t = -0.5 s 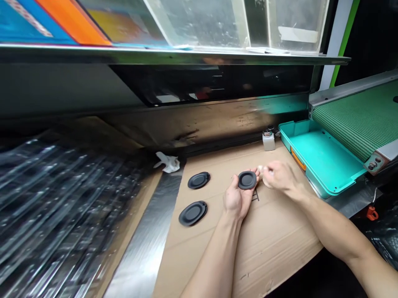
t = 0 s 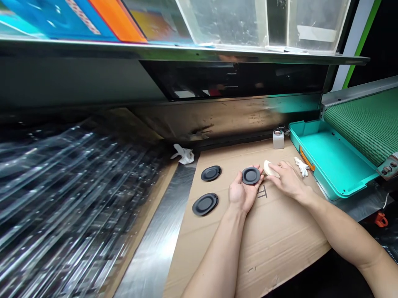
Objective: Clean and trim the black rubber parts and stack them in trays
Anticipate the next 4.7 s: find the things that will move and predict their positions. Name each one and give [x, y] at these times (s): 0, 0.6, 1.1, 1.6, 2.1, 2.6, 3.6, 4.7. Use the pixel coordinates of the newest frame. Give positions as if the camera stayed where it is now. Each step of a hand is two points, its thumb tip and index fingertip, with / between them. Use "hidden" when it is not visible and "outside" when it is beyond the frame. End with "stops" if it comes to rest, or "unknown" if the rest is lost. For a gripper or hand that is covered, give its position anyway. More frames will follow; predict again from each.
black round rubber part: [251, 175] [252, 176] [254, 175] [258, 178] [260, 175] [260, 176] [255, 177] [248, 179]
cream half-round sponge pad: [269, 169] [256, 182] [274, 161] [271, 161] [273, 169] [272, 169] [263, 176] [274, 179]
left hand: [240, 172]/[252, 164] [244, 173]/[257, 169] [243, 170]/[255, 166] [247, 170]/[259, 166] [271, 180]/[255, 163] [273, 179]/[249, 159] [249, 172]/[260, 169] [235, 170]/[256, 171]
right hand: [268, 179]/[267, 169] [257, 188]/[252, 180] [274, 167]/[272, 159] [269, 169]/[267, 163] [272, 175]/[271, 170] [272, 175]/[271, 169] [263, 186]/[259, 182] [291, 164]/[291, 163]

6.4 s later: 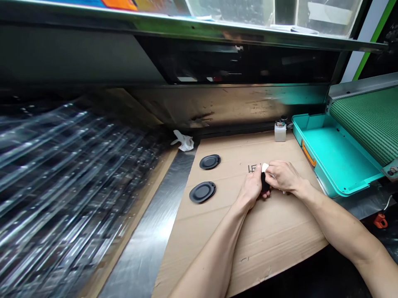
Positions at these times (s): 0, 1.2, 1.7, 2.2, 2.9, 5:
black round rubber part: [264, 182] [263, 180] [263, 182] [252, 174] [246, 170] hidden
small white cloth: [264, 168] [265, 165] [264, 167] [290, 179] hidden [298, 173]
cream half-round sponge pad: [273, 172] [273, 172] [273, 172] [273, 172] [272, 161] [274, 163]
left hand: [262, 163]/[270, 182] [261, 165]/[268, 179] [260, 165]/[267, 179] [249, 167]/[262, 168] [236, 161]/[255, 161] unknown
right hand: [267, 173]/[269, 178] [264, 173]/[266, 177] [263, 172]/[266, 178] [281, 157]/[282, 162] [269, 170]/[267, 165] [271, 170]/[271, 169]

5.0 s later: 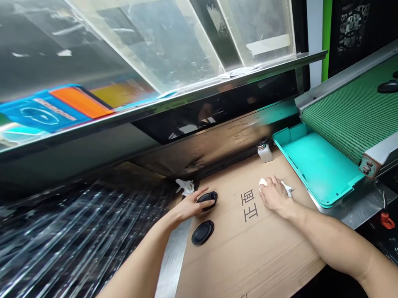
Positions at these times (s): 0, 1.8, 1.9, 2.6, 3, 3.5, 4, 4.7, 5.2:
black round rubber part: [388, 87] [367, 93] [302, 129] [237, 197] [235, 197] [263, 202] [247, 196] [243, 197] [248, 200]
small white cloth: [288, 190] [288, 190] [288, 190] [288, 190] [275, 171] [259, 148] [259, 143] [248, 189] [249, 188]
cream half-round sponge pad: [263, 185] [267, 186] [266, 189] [249, 193] [269, 216] stops
right hand: [261, 192]/[263, 190] [258, 203]/[256, 202] [258, 203]/[258, 199] [257, 199]/[257, 191] [270, 181]/[271, 177] [264, 152]/[263, 149] [264, 139]/[263, 140] [247, 189]/[246, 191] [249, 187]/[251, 189]

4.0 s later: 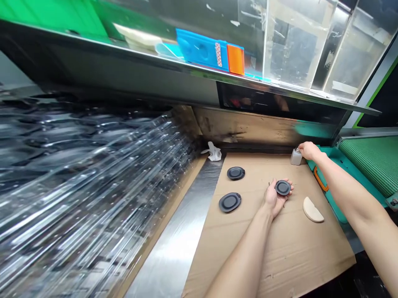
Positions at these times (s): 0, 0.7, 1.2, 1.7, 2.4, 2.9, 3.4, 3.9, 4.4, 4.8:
small white cloth: [298, 150] [290, 182] [292, 181] [289, 187] [287, 185] [284, 188] [299, 172] [288, 184] [288, 188] [285, 184]
left hand: [276, 178]/[287, 179] [274, 179]/[282, 178] [275, 181]/[288, 184] [274, 179]/[283, 184] [277, 180]/[283, 186] [278, 179]/[283, 186] [273, 183]/[286, 183] stops
right hand: [302, 149]/[299, 148] [286, 182]/[283, 183] [290, 180]/[288, 183] [287, 186]/[285, 189] [285, 186]/[283, 189] [284, 188]/[282, 191] [299, 171]/[297, 174] [287, 185]/[285, 183] [287, 188]/[284, 189] [285, 187]/[283, 189]

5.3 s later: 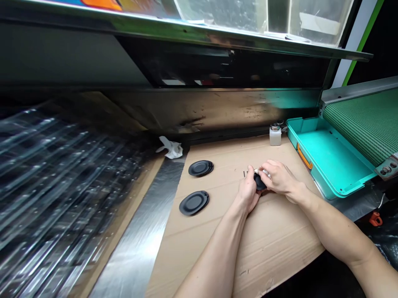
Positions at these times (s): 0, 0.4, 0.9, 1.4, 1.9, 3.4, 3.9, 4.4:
black round rubber part: [259, 182] [259, 184] [260, 185] [260, 185] [248, 176] [243, 172] [243, 172] [249, 174]
small white cloth: [257, 171] [256, 172] [259, 174] [260, 173] [276, 157] [302, 170] [281, 159] [254, 174]
cream half-round sponge pad: [286, 190] [286, 190] [286, 190] [286, 190] [286, 190] [267, 176] [268, 177] hidden
left hand: [251, 166]/[263, 172] [251, 163]/[263, 179] [254, 165]/[268, 180] [253, 165]/[266, 182] [238, 166]/[257, 169] [233, 167]/[244, 161] [235, 165]/[248, 161] [241, 165]/[253, 163]
right hand: [261, 172]/[261, 173] [260, 176]/[261, 178] [261, 176]/[260, 178] [262, 175]/[263, 178] [276, 159]/[276, 161] [265, 180]/[265, 171] [283, 165]/[281, 157] [258, 177]/[254, 176]

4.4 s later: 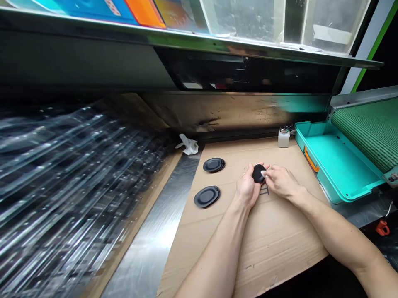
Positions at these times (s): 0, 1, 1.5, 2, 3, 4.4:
small white cloth: [264, 174] [266, 167] [269, 171] [267, 167] [303, 176] [303, 176]
right hand: [266, 176]/[262, 176] [269, 172]/[265, 173] [268, 177]/[264, 177] [269, 169]/[266, 170] [262, 178]/[261, 170] [263, 168]/[264, 159]

